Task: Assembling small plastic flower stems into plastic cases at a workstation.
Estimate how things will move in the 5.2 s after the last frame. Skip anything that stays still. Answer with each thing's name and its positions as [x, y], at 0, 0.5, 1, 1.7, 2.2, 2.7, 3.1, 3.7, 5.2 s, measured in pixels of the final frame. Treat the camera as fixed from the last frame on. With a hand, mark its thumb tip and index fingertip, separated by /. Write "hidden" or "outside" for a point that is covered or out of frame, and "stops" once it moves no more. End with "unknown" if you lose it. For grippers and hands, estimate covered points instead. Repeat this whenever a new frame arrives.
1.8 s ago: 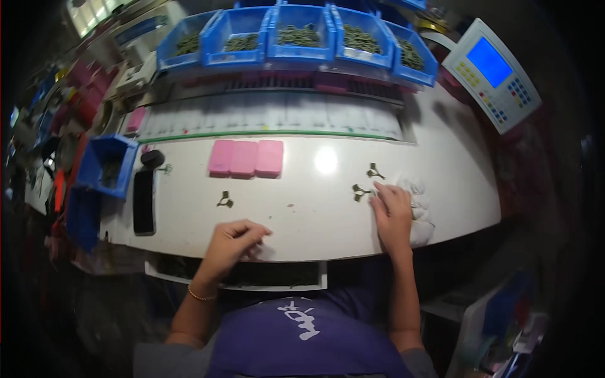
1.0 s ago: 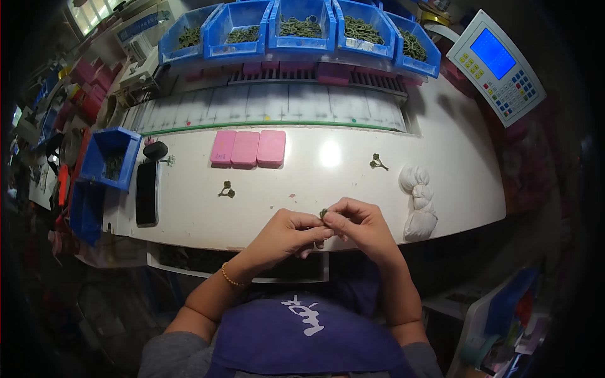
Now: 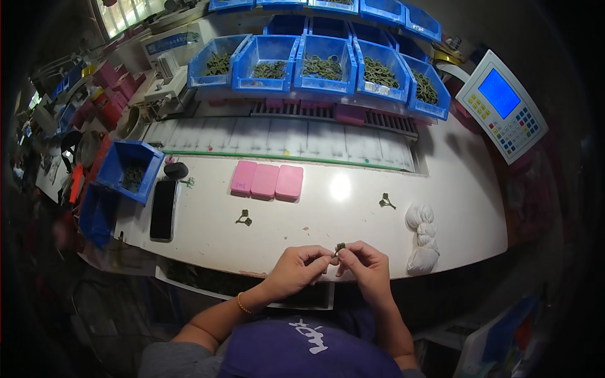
green Y-shaped plastic stem: [338, 249] [336, 244] [332, 237] [332, 237] [332, 237] [332, 237] [332, 237] [332, 237] hidden
green Y-shaped plastic stem: [387, 201] [387, 201] [386, 204] [331, 231] [295, 249] [303, 243] [309, 242] [338, 231] hidden
left hand: [328, 259]/[336, 262] [305, 298]/[309, 293] [309, 291]/[309, 291] [340, 245]/[349, 237] [320, 249]/[327, 255] [307, 254]/[318, 257] [309, 254]/[318, 258] [317, 292]/[319, 290] [285, 274]/[298, 279]
right hand: [341, 254]/[337, 252] [344, 237]/[349, 230] [391, 209]/[395, 208] [358, 233]/[359, 235] [325, 235]/[323, 238] [318, 238]/[312, 240] [319, 240]/[311, 240] [343, 233]/[339, 233] [296, 289]/[293, 279]

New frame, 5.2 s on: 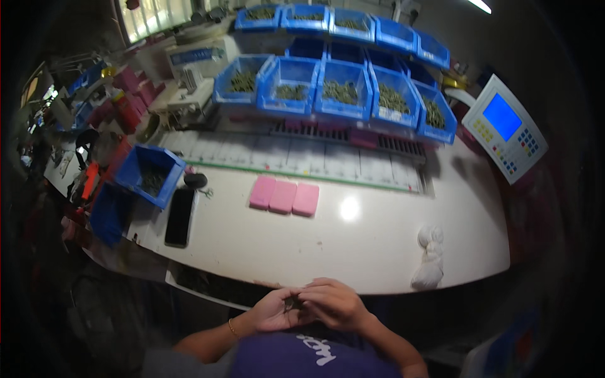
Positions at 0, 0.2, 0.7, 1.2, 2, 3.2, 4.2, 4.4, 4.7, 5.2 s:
green Y-shaped plastic stem: hidden [282, 284] [254, 208] hidden hidden hidden hidden hidden hidden hidden
green Y-shaped plastic stem: hidden [284, 284] [256, 207] hidden hidden hidden hidden hidden hidden hidden
green Y-shaped plastic stem: hidden [279, 284] [252, 211] hidden hidden hidden hidden hidden hidden hidden
pink two-part case: [305, 199] [305, 199] [305, 199] [305, 199] [327, 247] [338, 256] [347, 259] [344, 262] [338, 262] [319, 255]
green Y-shaped plastic stem: hidden hidden hidden hidden hidden [330, 254] [365, 236] [363, 228] stops
left hand: [296, 288]/[309, 293] [275, 261]/[295, 269] [241, 190]/[259, 190] [251, 65]/[252, 67] [337, 269]/[329, 232] [321, 268]/[322, 241] [337, 269]/[336, 242] [345, 277]/[344, 249] [331, 264]/[337, 237] [302, 220]/[327, 231]
right hand: [308, 302]/[306, 292] [331, 256]/[328, 250] [332, 249]/[329, 243] [332, 249]/[329, 243] [327, 261]/[335, 239] [355, 256]/[361, 239] [360, 244]/[358, 244] [357, 245]/[365, 233] [347, 271]/[354, 260] [430, 248]/[437, 231]

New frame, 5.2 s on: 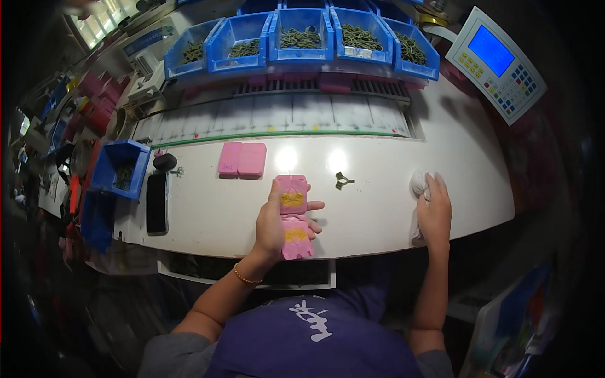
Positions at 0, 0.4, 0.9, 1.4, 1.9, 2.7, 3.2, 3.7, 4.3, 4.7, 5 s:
pink two-part case: [294, 216] [305, 231] [297, 216] [328, 218] [307, 213] [235, 106] [176, 120] stops
pink two-part case: [251, 159] [251, 159] [251, 159] [251, 159] [251, 159] [251, 159] [275, 182] [278, 195] [309, 222] [314, 221] [303, 215]
green Y-shaped plastic stem: hidden hidden hidden hidden hidden hidden hidden hidden hidden [304, 224] [287, 215]
white knotted cloth pouch: [422, 203] [337, 202] [324, 241] [406, 187] stops
left hand: [270, 180]/[303, 187] [293, 190]/[325, 205] [281, 184]/[303, 190] [317, 222]/[322, 212] [303, 230]/[297, 202] [259, 140]/[237, 120] [287, 201]/[282, 164] [284, 212]/[277, 181] [318, 242]/[310, 208] [313, 239]/[303, 207] [289, 225]/[282, 200]
right hand: [423, 195]/[428, 174] [340, 230]/[325, 212] [354, 260]/[335, 240] [329, 228]/[332, 213] [353, 196]/[354, 184] [353, 187]/[356, 184] [328, 206]/[329, 200] [325, 207]/[321, 200] [313, 230]/[310, 208] [339, 216]/[322, 214] [334, 217]/[339, 193]

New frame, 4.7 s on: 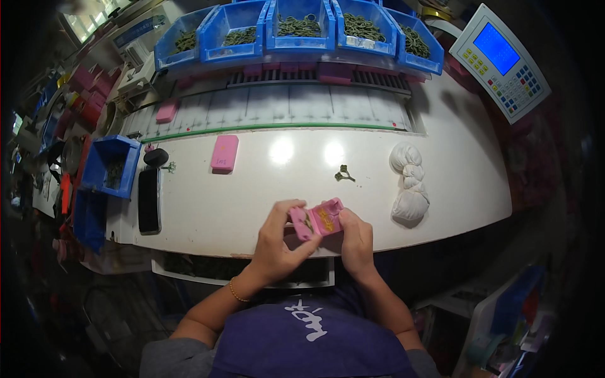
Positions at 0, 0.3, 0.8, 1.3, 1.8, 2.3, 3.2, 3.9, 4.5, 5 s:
pink two-part case: [317, 220] [306, 213] [328, 210] [327, 213] [279, 210] [300, 223] [292, 207] [323, 223] [326, 230] [324, 228]
green Y-shaped plastic stem: [306, 222] [288, 212] [308, 201] [328, 189] stops
white knotted cloth pouch: [409, 184] [409, 184] [409, 184] [409, 184] [409, 184] [309, 209] [392, 188] [405, 182] stops
left hand: [315, 237]/[305, 204] [290, 222]/[282, 196] [333, 226]/[327, 198] [319, 232]/[311, 196] [251, 188]/[288, 192] [276, 191]/[309, 202] [262, 185]/[299, 196] [312, 234]/[313, 216] stops
right hand: [342, 213]/[324, 210] [336, 214]/[342, 189] [333, 212]/[331, 206] [335, 194]/[339, 181] [335, 220]/[345, 210] [336, 232]/[324, 199] [377, 222]/[376, 193] [328, 235]/[323, 217] [337, 235]/[325, 225] [332, 231]/[324, 222]

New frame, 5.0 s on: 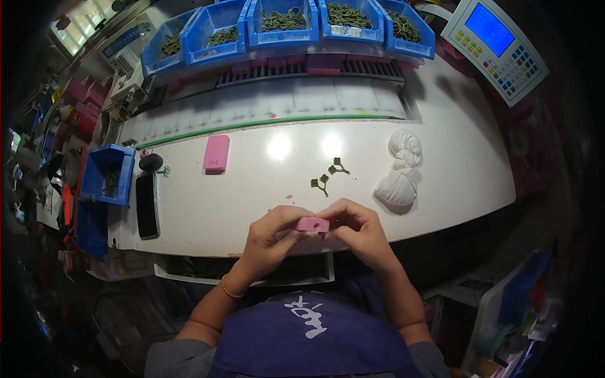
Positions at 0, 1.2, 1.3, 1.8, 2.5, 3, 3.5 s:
pink two-part case: [313, 225] [311, 222] [310, 223] [313, 225] [316, 225] [279, 221] [226, 104]
left hand: [307, 231]/[308, 216] [305, 229]/[308, 216] [304, 228]/[307, 215] [306, 230]/[311, 215] [310, 231]/[314, 215] [283, 229]/[277, 200] [239, 109]/[213, 101]
right hand: [328, 226]/[319, 217] [327, 226]/[322, 218] [329, 224]/[324, 216] [329, 222]/[324, 217] [338, 215]/[328, 203] [368, 206]/[364, 202] [358, 215]/[356, 209]

